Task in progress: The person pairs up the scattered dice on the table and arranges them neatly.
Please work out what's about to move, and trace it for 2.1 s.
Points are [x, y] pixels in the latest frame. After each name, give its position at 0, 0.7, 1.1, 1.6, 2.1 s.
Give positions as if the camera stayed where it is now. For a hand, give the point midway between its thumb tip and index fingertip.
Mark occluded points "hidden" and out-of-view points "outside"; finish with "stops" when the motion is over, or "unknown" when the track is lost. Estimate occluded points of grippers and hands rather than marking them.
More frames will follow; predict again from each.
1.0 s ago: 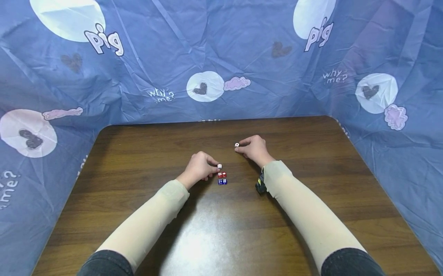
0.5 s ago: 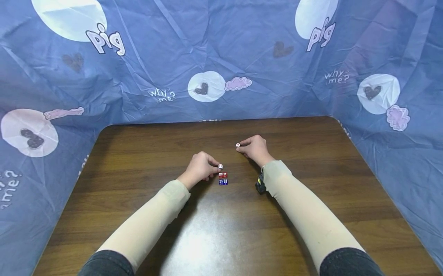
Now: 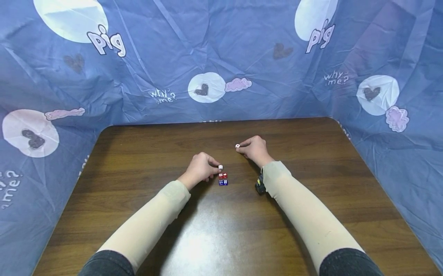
white die: [237, 146] [235, 150] [231, 160] [226, 165] [225, 166]
right hand: [235, 148] [232, 152] [228, 160] [224, 166] [222, 166]

